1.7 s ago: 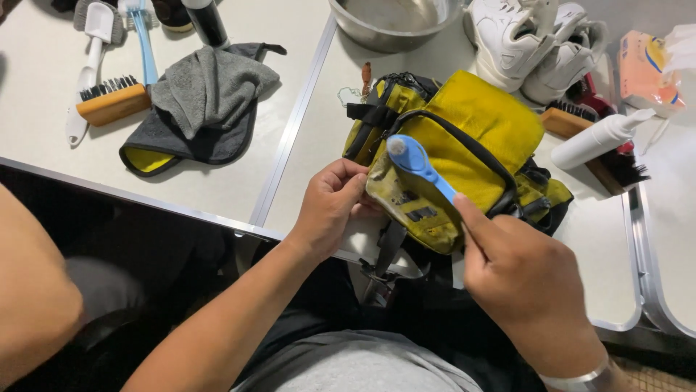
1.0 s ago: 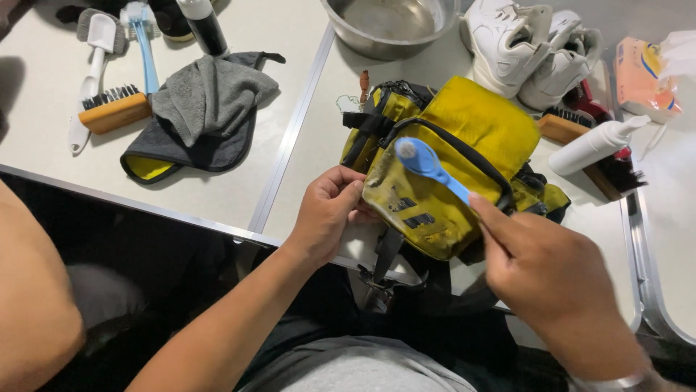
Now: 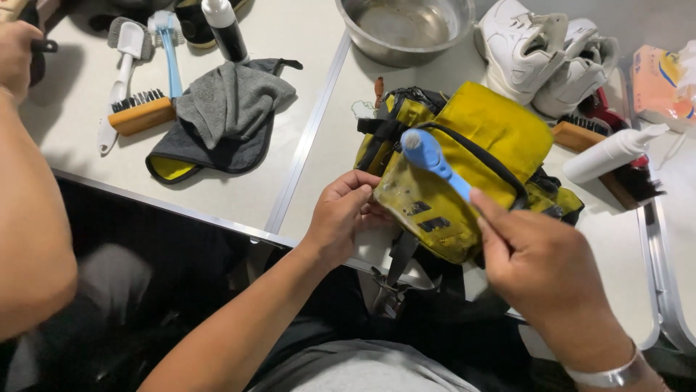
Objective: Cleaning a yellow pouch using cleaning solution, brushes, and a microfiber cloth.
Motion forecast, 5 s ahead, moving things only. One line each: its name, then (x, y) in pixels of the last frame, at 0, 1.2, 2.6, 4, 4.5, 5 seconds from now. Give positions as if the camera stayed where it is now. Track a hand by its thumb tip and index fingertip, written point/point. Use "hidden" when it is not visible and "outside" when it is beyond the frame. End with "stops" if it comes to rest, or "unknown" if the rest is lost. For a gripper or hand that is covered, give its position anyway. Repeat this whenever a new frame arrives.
blue scrub brush: (448, 174) (469, 225) (482, 264) (563, 186) stops
right hand: (485, 233)/(471, 193) (528, 283)/(509, 245) (542, 337)/(513, 284) (639, 289)/(654, 273) unknown

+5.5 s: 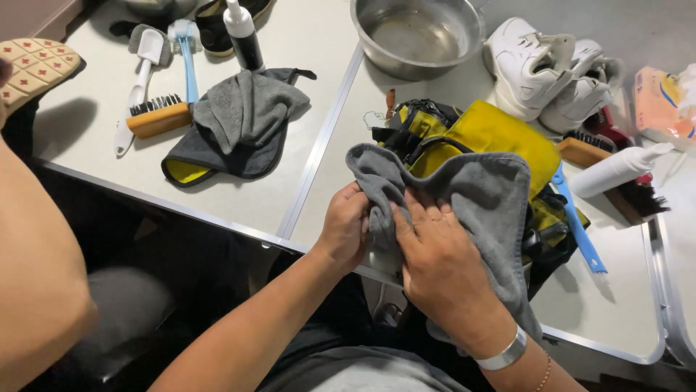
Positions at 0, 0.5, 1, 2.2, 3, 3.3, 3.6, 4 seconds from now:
yellow pouch with black straps: (478, 163) (472, 181) (473, 178) (469, 181) (471, 180) (466, 178) (479, 175) (479, 175)
grey microfiber cloth: (457, 218) (477, 275) (448, 222) (564, 278) (462, 284) (502, 220) (423, 201) (427, 201)
left hand: (377, 190)/(387, 192) (390, 198)/(386, 196) (382, 189)/(377, 197) (395, 210)/(387, 195) (387, 201)/(387, 193) (393, 202)/(390, 189) (399, 198)/(394, 186) (390, 201)/(388, 194)
right hand: (414, 251)/(394, 204) (501, 313)/(482, 295) (391, 234)/(380, 184) (641, 283)/(626, 341) (479, 295)/(459, 271) (463, 230)/(465, 222) (415, 233)/(383, 189) (413, 257)/(409, 184)

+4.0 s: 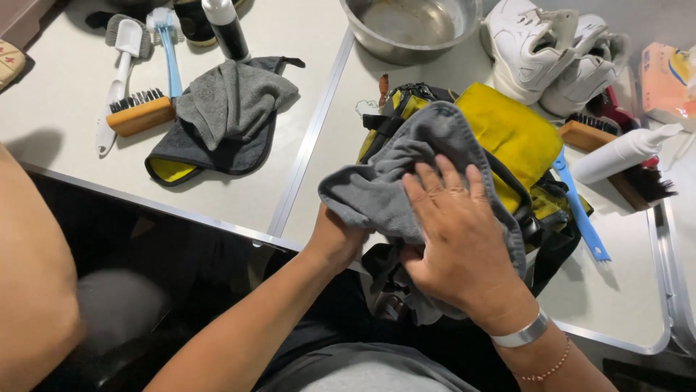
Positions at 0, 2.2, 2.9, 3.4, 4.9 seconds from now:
blue scrub brush: (575, 203) (575, 203) (590, 180) (565, 212) (569, 187)
yellow pouch with black straps: (478, 166) (471, 176) (471, 178) (473, 179) (457, 165)
left hand: (385, 194)/(384, 188) (389, 186)/(384, 191) (401, 176)/(396, 171) (424, 158)/(405, 151) (421, 240)/(417, 247)

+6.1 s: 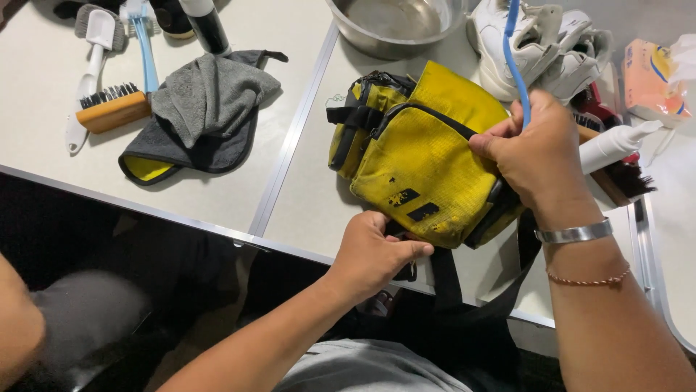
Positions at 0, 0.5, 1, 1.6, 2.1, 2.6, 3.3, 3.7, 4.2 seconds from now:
blue scrub brush: (510, 54) (616, 140) (564, 166) (552, 191) (552, 191) (552, 191) (552, 191) (552, 191) (599, 164)
white foam pump bottle: (611, 147) (611, 147) (611, 147) (619, 143) (481, 269) (457, 247) (634, 164) (605, 160) (605, 160)
left hand: (432, 248)/(411, 241) (427, 251)/(392, 246) (425, 251)/(398, 245) (427, 246)/(397, 248) (427, 246)/(399, 247) (425, 245)/(391, 250) (426, 247)/(393, 247) (426, 247)/(391, 247) (426, 247)/(397, 247)
right hand: (477, 142)/(507, 123) (603, 191)/(613, 192) (560, 209)/(568, 192) (603, 137)/(652, 129) (459, 275)/(487, 216) (434, 248)/(455, 207) (623, 168)/(687, 127) (589, 176)/(660, 164) (598, 204)/(605, 180)

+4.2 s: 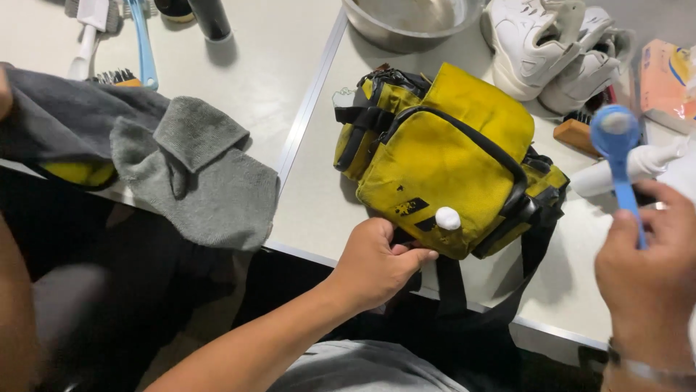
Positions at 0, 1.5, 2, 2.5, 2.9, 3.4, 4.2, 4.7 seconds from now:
blue scrub brush: (621, 176) (437, 243) (494, 268) (494, 255) (452, 247) (426, 227) (479, 235) (509, 263)
left hand: (436, 256)/(406, 255) (434, 254)/(396, 265) (435, 256)/(414, 259) (437, 255)/(419, 252) (436, 258)/(414, 263) (436, 253)/(426, 258) (436, 254)/(418, 256) (436, 254)/(410, 257)
right hand: (616, 218)/(624, 193) (485, 279)/(465, 246) (538, 307)/(518, 270) (538, 292)/(521, 257) (504, 286)/(481, 250) (480, 259)/(455, 225) (529, 274)/(504, 239) (552, 304)/(533, 271)

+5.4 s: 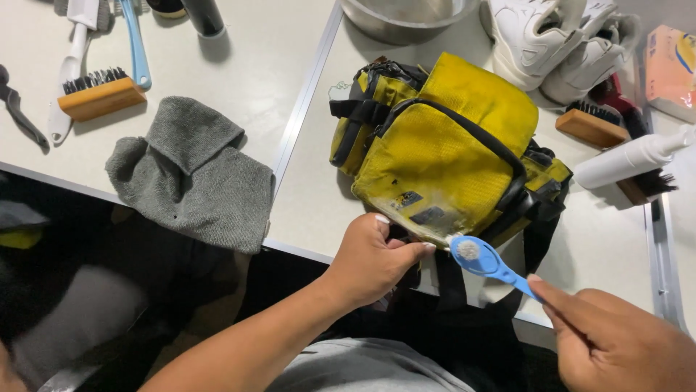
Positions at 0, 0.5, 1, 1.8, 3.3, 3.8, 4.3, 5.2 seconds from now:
blue scrub brush: (505, 273) (496, 254) (537, 200) (460, 213) (512, 210) (494, 269) (496, 263) (468, 231)
left hand: (434, 247)/(428, 248) (433, 247)/(430, 239) (433, 247)/(423, 243) (432, 247)/(425, 242) (433, 245)/(430, 231) (434, 247)/(413, 246) (433, 244)/(423, 239) (435, 247)/(414, 252)
right hand: (560, 313)/(526, 275) (547, 292)/(527, 258) (573, 250)/(554, 220) (503, 245)/(485, 211) (547, 268)/(527, 231) (536, 313)/(514, 273) (544, 310)/(515, 268) (515, 273)/(492, 238)

